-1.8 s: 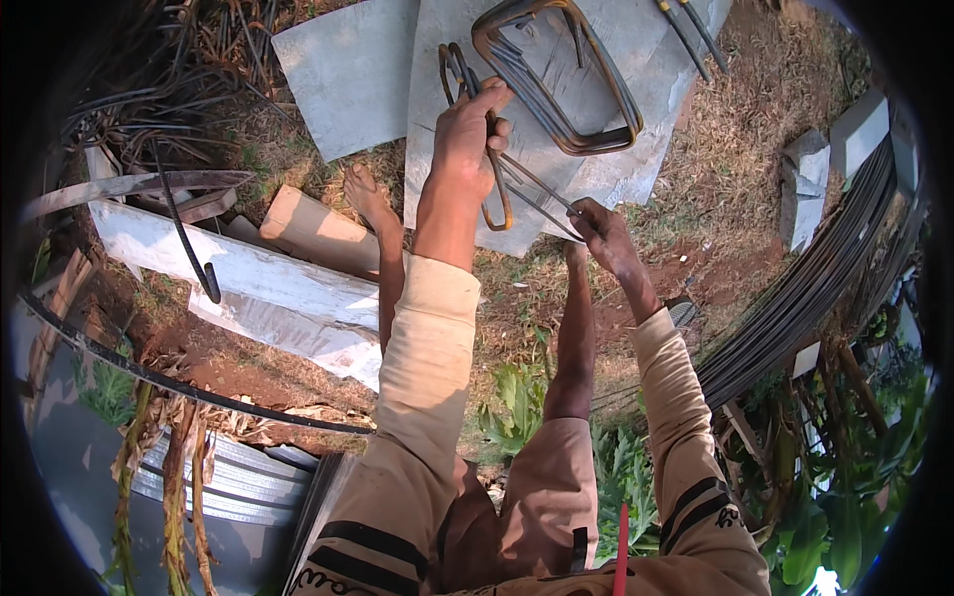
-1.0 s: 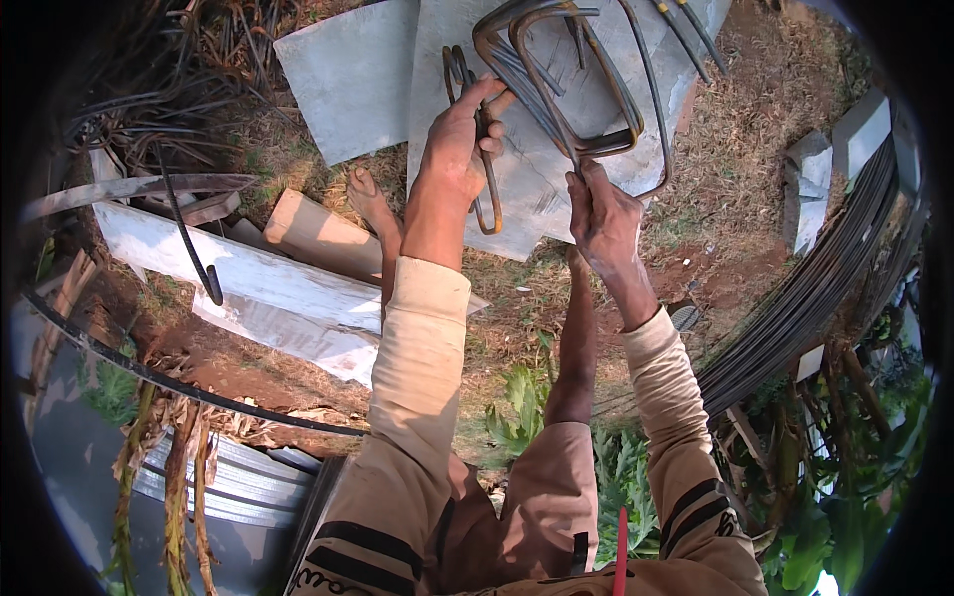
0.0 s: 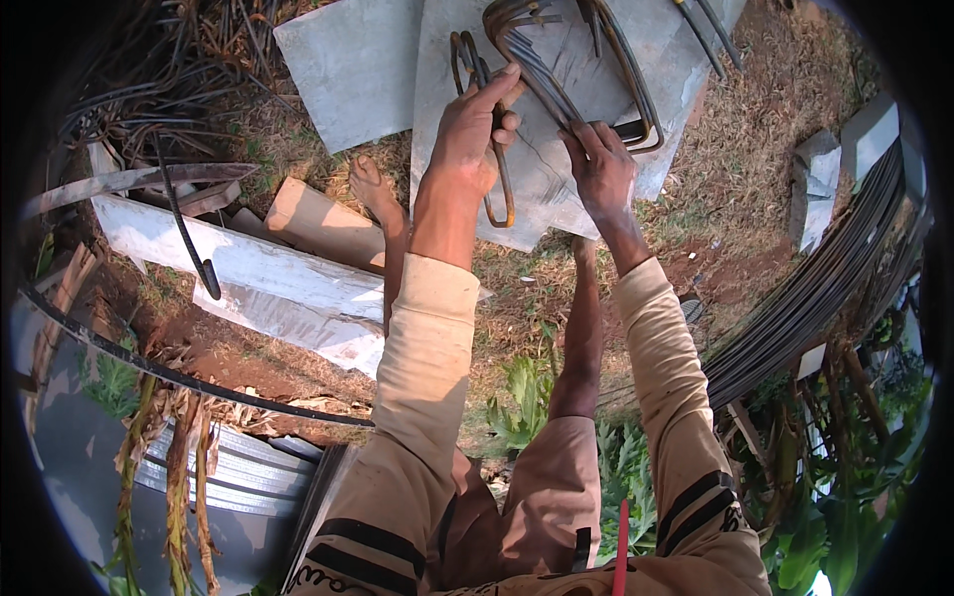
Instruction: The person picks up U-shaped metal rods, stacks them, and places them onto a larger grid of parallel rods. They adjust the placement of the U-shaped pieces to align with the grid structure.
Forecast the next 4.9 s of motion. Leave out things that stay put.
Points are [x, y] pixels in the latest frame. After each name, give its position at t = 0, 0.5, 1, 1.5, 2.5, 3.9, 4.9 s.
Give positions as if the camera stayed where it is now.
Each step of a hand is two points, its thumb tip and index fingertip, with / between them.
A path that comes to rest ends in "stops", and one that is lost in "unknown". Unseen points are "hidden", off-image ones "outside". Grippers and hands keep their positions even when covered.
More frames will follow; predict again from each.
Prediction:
single rectangular rebar stirrup: [486, 130] [486, 130] [482, 127] [528, 133] [684, 138] [648, 69] [563, 65]
single rectangular rebar stirrup: [480, 130] [480, 130] [471, 127] [470, 121] [456, 115] [466, 116] [443, 125]
left hand: [512, 69]/[516, 77] [497, 79]/[509, 75] [484, 76]/[511, 73] [485, 70]/[508, 77] [501, 46]/[498, 58] [502, 46]/[503, 57] [437, 69]/[447, 73]
right hand: [563, 135]/[573, 124] [553, 122]/[569, 101] [492, 171]/[493, 145] [540, 171]/[527, 165] [760, 198]/[764, 150] [707, 170]/[689, 133] [561, 116]/[544, 111]

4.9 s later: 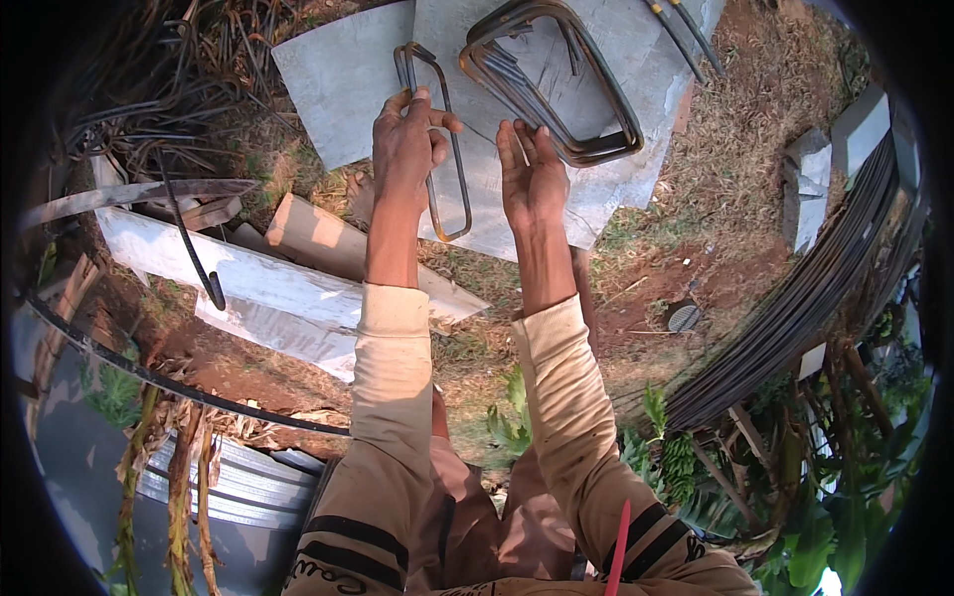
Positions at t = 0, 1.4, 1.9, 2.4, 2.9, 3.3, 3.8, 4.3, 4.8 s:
stack of rectangular rebar stirrups: [553, 85] [553, 85] [553, 85] [553, 85] [559, 82] [557, 85] [574, 117] [554, 155] [548, 162]
single rectangular rebar stirrup: [434, 143] [547, 121] [549, 110] [555, 99] [553, 77] hidden hidden hidden hidden
left hand: [426, 89]/[437, 92] [477, 120]/[507, 92] [504, 84]/[473, 77] [490, 69]/[484, 64] [531, 77]/[507, 70] [489, 82]/[514, 82] [542, 120]/[511, 112] [520, 170]/[510, 146] [535, 187]/[550, 169]
right hand: [548, 130]/[532, 126] [576, 144]/[519, 119] [572, 146]/[534, 124] [578, 226]/[565, 229] [529, 138]/[556, 89] [533, 137]/[543, 87] [588, 168]/[543, 137] [544, 225]/[523, 185] [562, 235]/[537, 200]

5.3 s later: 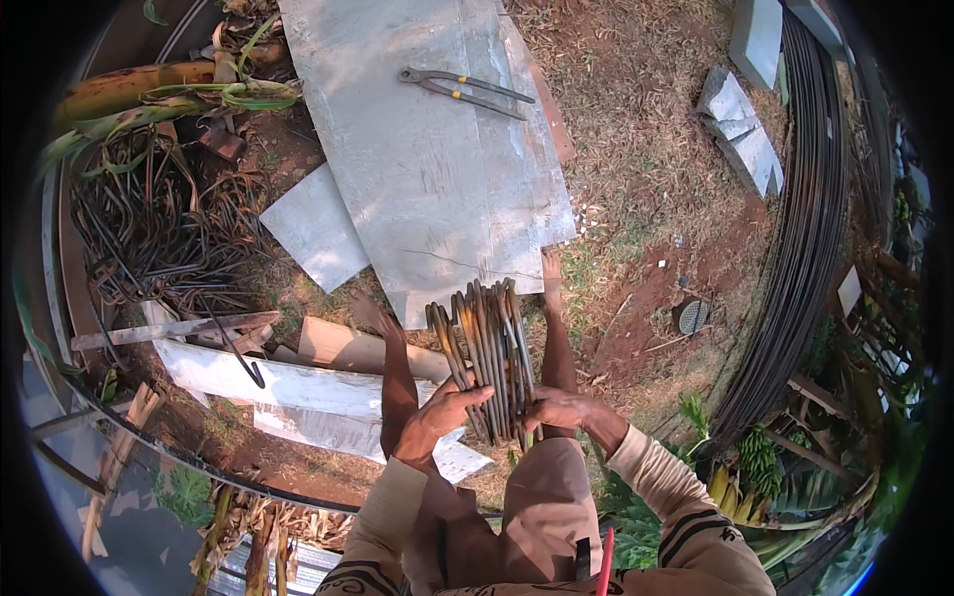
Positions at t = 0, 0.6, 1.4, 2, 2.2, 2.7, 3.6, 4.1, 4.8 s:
stack of rectangular rebar stirrups: [484, 358] [527, 365] [795, 467] [908, 351] [920, 309] [918, 238] hidden hidden hidden
left hand: [488, 392]/[499, 370] [545, 413]/[557, 383] [782, 502]/[788, 458] [901, 352]/[900, 339] [920, 314]/[920, 299] unknown
right hand: [530, 421]/[505, 414] [535, 442]/[529, 432] [763, 520]/[746, 463] [908, 387]/[896, 358] [917, 376]/[910, 360] [800, 360]/[794, 359] unknown

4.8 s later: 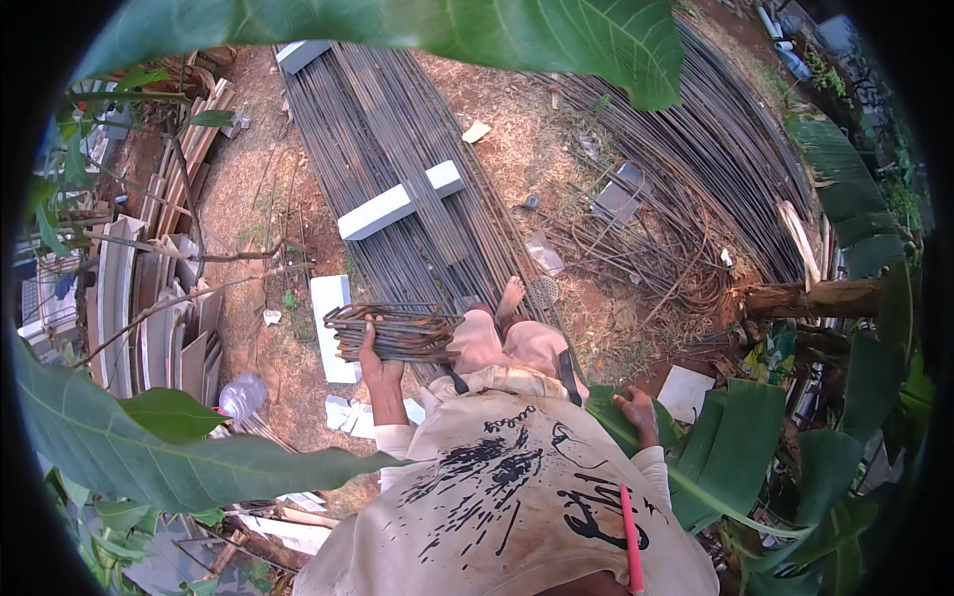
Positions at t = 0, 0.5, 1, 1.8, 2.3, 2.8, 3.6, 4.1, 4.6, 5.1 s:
stack of rectangular rebar stirrups: [394, 334] [392, 264] [396, 149] [462, 193] [479, 267] [454, 254] [453, 236] [445, 216] stops
large green banana leaf: [708, 454] [737, 505] hidden hidden hidden hidden hidden hidden hidden hidden
left hand: [366, 323]/[367, 313] [366, 248]/[368, 241] [371, 147]/[371, 144] [461, 191]/[457, 198] [478, 262]/[477, 267] [452, 242]/[451, 246] [452, 225]/[453, 227] [440, 205]/[440, 209] [441, 207]/[440, 211] [458, 226]/[462, 225]
right hand: [615, 396]/[625, 388] [613, 333]/[611, 333] [617, 190]/[614, 196] [555, 34]/[558, 38] [539, 62]/[539, 65] [495, 116]/[499, 117] [498, 138]/[501, 139] [461, 195]/[459, 192] [459, 216]/[454, 217] [457, 214]/[455, 213]

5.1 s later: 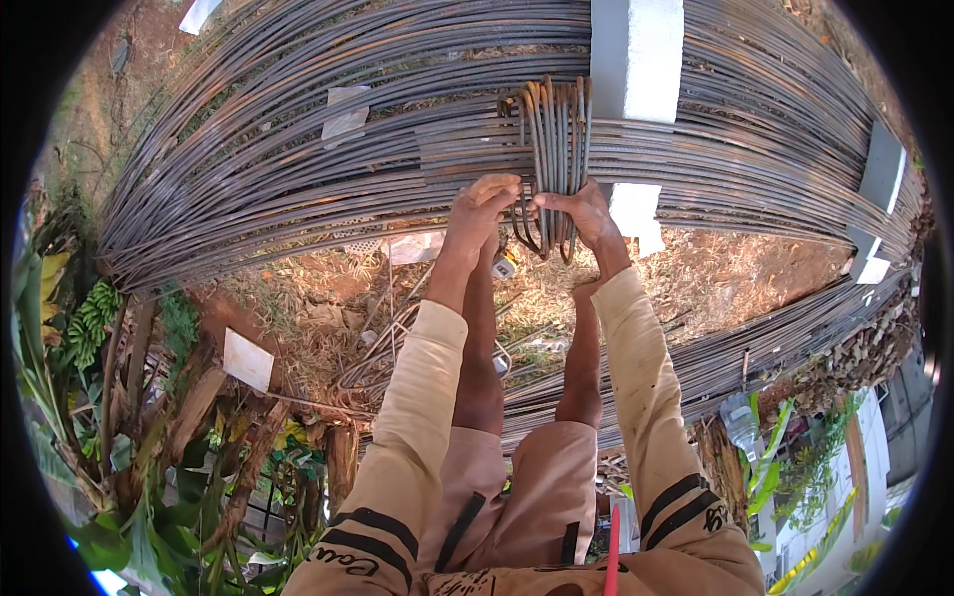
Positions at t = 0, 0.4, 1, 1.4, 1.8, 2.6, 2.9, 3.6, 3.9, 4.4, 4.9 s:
stack of rectangular rebar stirrups: [553, 164] [546, 154] [588, 168] [708, 190] [732, 191] [698, 178] [695, 169] [707, 174] [708, 178] [707, 178] [714, 183]
bunch of long straight rebar rods: [693, 158] [683, 155] [672, 173] [703, 179] [706, 163] [698, 157] [705, 160] [751, 179] stops
left hand: [508, 187]/[508, 182] [429, 134]/[443, 101] [399, 138]/[408, 118] [375, 148]/[386, 124] [403, 128]/[410, 114] [409, 130]/[428, 95] [449, 128]/[471, 110] [544, 243]/[544, 236] [651, 158]/[638, 144] [668, 133]/[658, 124] [674, 109]/[659, 101]
right hand: [535, 201]/[542, 179] [535, 205]/[540, 186] [556, 239]/[563, 204] [666, 247]/[676, 220] [701, 213]/[717, 194] [675, 192]/[688, 188] [693, 190]/[695, 194] [709, 172]/[694, 178] [707, 173]/[697, 176] [699, 184]/[691, 193] [706, 168]/[690, 169]

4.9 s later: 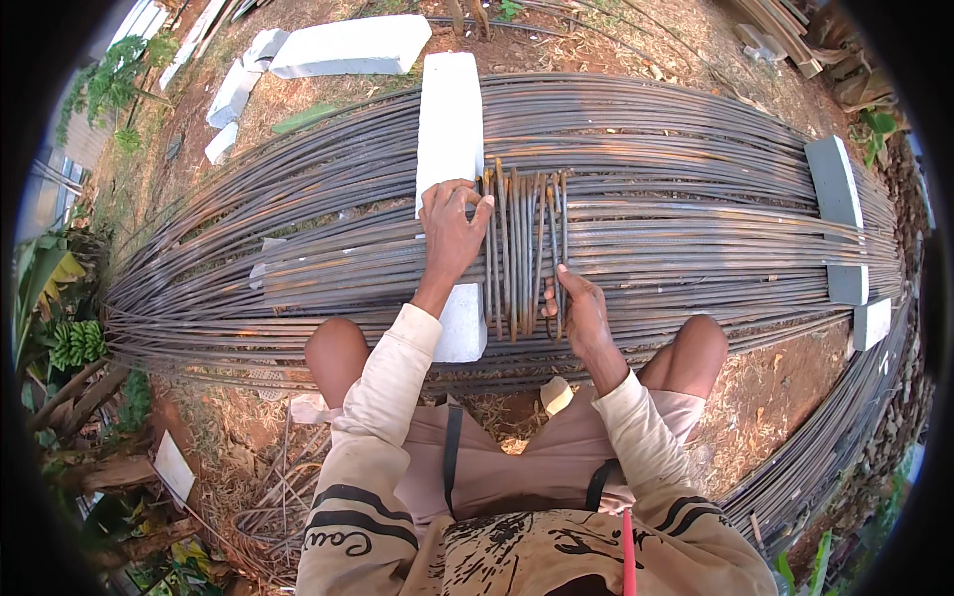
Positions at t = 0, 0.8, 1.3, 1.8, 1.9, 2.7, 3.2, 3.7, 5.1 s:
bunch of long straight rebar rods: [619, 247] [615, 242] [617, 243] [617, 246] [617, 250] [604, 261] [604, 264] [604, 268] [629, 253]
left hand: [487, 203]/[479, 206] [463, 193]/[461, 179] [476, 190]/[483, 166] [469, 191]/[471, 171] [470, 199]/[470, 175] [474, 208]/[468, 178] unknown
right hand: [561, 266]/[547, 278] [580, 247]/[562, 256] [579, 250]/[566, 254] [576, 254]/[567, 267] [576, 256]/[569, 268] [586, 284]/[594, 316] [588, 307]/[589, 338] [595, 319]/[598, 322] [583, 213]/[605, 205]

